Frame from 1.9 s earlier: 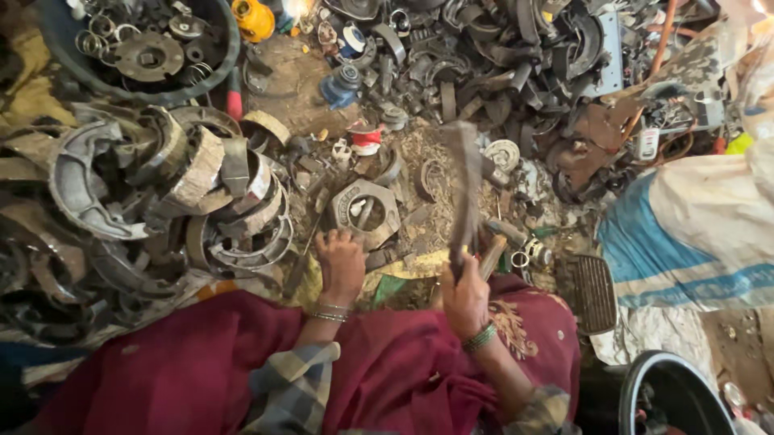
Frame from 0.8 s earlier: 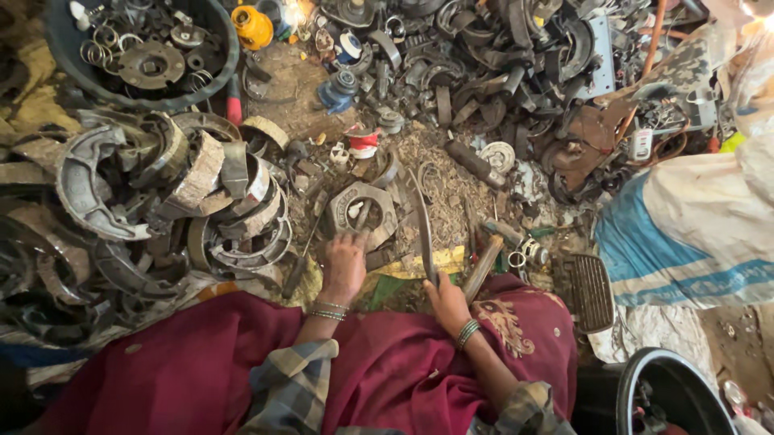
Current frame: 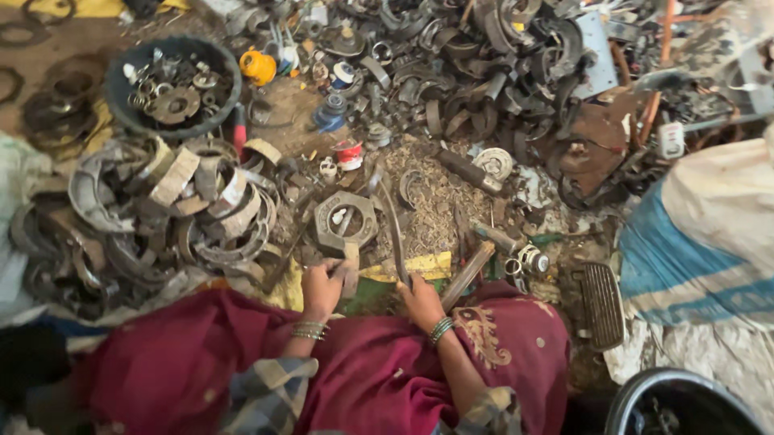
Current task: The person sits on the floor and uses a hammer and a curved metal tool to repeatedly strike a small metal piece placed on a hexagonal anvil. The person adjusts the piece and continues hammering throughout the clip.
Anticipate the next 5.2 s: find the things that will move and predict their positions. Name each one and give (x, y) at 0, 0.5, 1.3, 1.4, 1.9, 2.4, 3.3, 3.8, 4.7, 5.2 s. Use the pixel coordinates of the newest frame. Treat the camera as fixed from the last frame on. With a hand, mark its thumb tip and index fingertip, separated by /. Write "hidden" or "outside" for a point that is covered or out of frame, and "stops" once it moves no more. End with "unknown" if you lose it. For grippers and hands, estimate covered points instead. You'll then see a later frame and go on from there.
long curved metal blade: (395, 236) (396, 239) (396, 241) (396, 239) (396, 241) (395, 243) (409, 242) (396, 247) (494, 204) (498, 204)
silver brake shoe with tan lining: (350, 268) (376, 286) (347, 277) (350, 267) (350, 231) (350, 226) (354, 226) (354, 233) (351, 232) (337, 235)
left hand: (349, 263)/(343, 263) (359, 263)/(368, 248) (363, 276)/(359, 274) (356, 267)/(353, 263) (348, 236)/(344, 227) (348, 230)/(341, 227) (345, 229)/(339, 224) (348, 232)/(338, 227) (341, 233)/(336, 232) (321, 241)/(321, 240)
right hand: (400, 284)/(408, 282) (393, 291)/(399, 284) (391, 287)/(399, 278) (390, 287)/(400, 274) (392, 288)/(391, 281) (394, 284)/(388, 281) (409, 300)/(421, 272) (399, 294)/(411, 268) (425, 280)/(438, 271) (431, 277)/(443, 264)

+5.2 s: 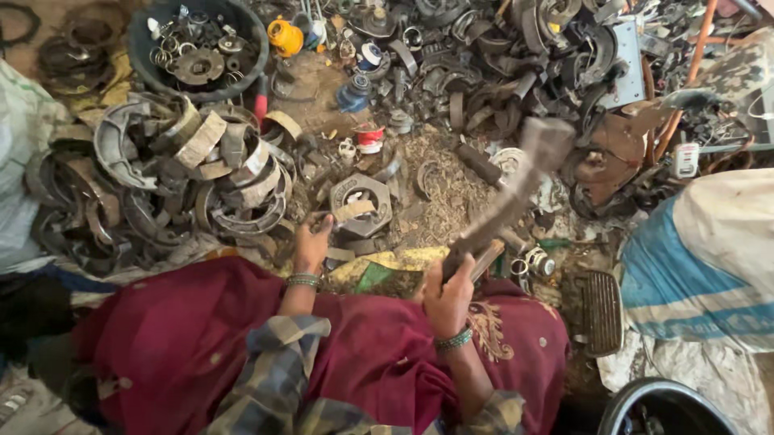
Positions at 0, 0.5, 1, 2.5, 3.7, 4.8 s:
long curved metal blade: (513, 201) (390, 222) (405, 225) (407, 214) (406, 217) (457, 217)
silver brake shoe with tan lining: (347, 213) (343, 214) (341, 214) (364, 225) (363, 227) (360, 222)
left hand: (331, 216)/(330, 215) (327, 226)/(326, 228) (335, 235)/(316, 225) (346, 243)/(350, 224) (346, 215)/(345, 235) (343, 211)/(339, 234)
right hand: (438, 264)/(450, 253) (394, 286)/(403, 273) (396, 283)/(401, 275) (404, 282)/(414, 267) (400, 281)/(410, 268) (416, 288)/(428, 283)

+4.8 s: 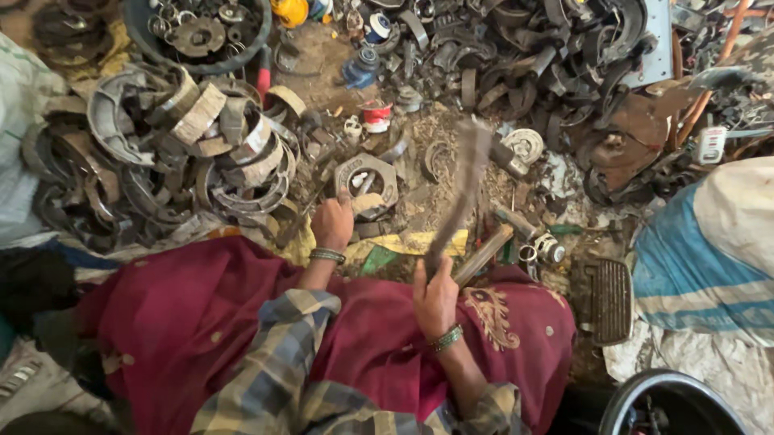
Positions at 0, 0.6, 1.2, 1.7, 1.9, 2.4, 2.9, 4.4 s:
long curved metal blade: (463, 199) (423, 201) (398, 218) (438, 210) (454, 211) (381, 216) (390, 219) (439, 230)
silver brake shoe with tan lining: (362, 203) (361, 204) (366, 208) (374, 214) (372, 211) (364, 210) (367, 210) (262, 213)
left hand: (345, 191)/(341, 215) (340, 197)/(339, 220) (348, 199)/(345, 225) (360, 206)/(354, 215) (365, 202)/(356, 214) (353, 220)/(344, 229) (371, 240)/(353, 220) (243, 206)/(238, 196)
right hand: (419, 272)/(430, 267) (408, 270)/(421, 262) (404, 279)/(413, 265) (417, 271)/(427, 262) (419, 273)/(431, 265) (397, 284)/(408, 268) (397, 277)/(409, 265) (419, 259)/(419, 250)

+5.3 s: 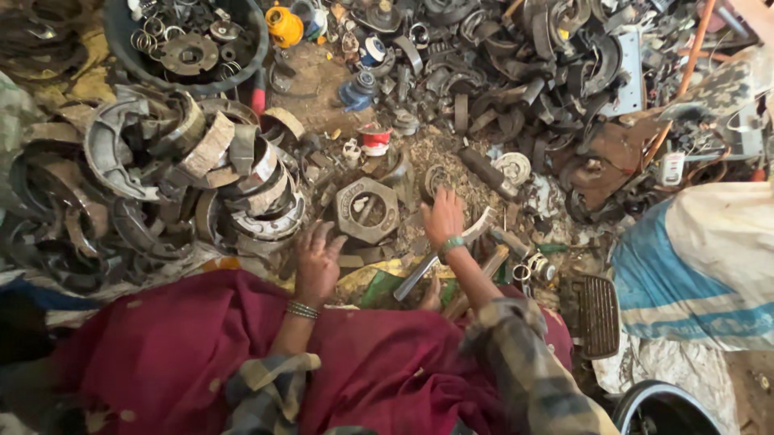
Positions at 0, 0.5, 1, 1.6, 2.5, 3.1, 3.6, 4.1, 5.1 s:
small dark curved brake shoe: (432, 179) (451, 188) (391, 217) (393, 216) stops
left hand: (336, 246)/(343, 237) (332, 251)/(341, 236) (330, 258)/(339, 240) (330, 255)/(340, 239) (346, 253)/(338, 250) (441, 304)/(446, 281) (427, 337)/(428, 314) (404, 324)/(399, 302) outside/(591, 398)
right hand: (422, 206)/(437, 188) (438, 188)/(443, 179) (393, 234)/(398, 222) (396, 232)/(390, 233) (452, 264)/(453, 257) (470, 265)/(475, 259) (472, 263)/(473, 257) (475, 263)/(475, 257) (477, 258)/(474, 252)

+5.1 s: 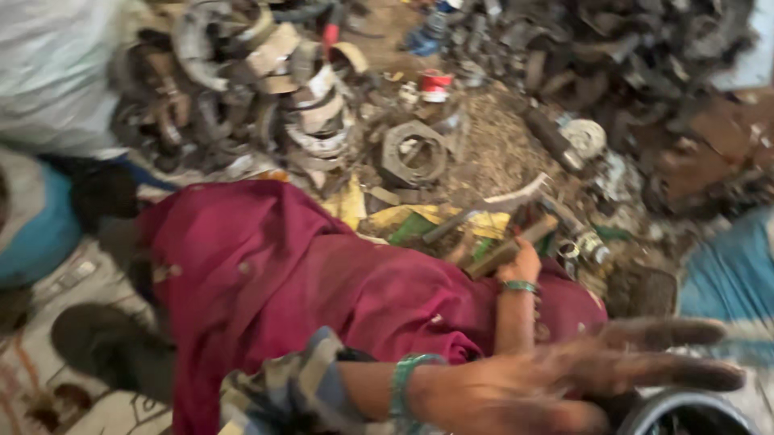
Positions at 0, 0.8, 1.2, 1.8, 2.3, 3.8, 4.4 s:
wooden-handled hammer: (520, 244) (549, 219) (550, 222) (533, 161) (482, 175) (540, 163) (474, 186)
left hand: (569, 403)/(586, 364) (439, 230)/(430, 199) (438, 184)/(426, 170) (427, 191)/(422, 176) (427, 189)/(424, 176) (432, 187)/(425, 176) (417, 187)/(415, 186)
right hand: (520, 236)/(519, 230) (567, 210)/(558, 212) (565, 212)/(563, 217) (486, 208)/(502, 197) (455, 212)/(466, 205) (517, 200)/(516, 202) (461, 219)/(463, 226)

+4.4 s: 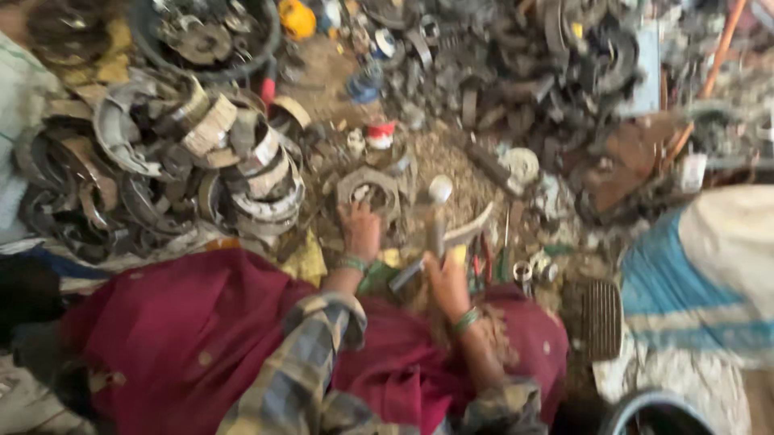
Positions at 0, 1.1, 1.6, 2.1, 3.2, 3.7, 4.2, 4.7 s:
wooden-handled hammer: (437, 232) (641, 227) (447, 235) (503, 228) (451, 234) (524, 223) (548, 210) (433, 241)
left hand: (376, 224)/(374, 222) (387, 224)/(383, 215) (374, 222)/(379, 210) stops
right hand: (426, 258)/(428, 263) (560, 245)/(557, 227) (440, 258)/(440, 256) (458, 257)/(455, 260) (445, 245)/(448, 251) (452, 243)/(457, 237) (515, 240)/(504, 230) (425, 260)/(428, 260)

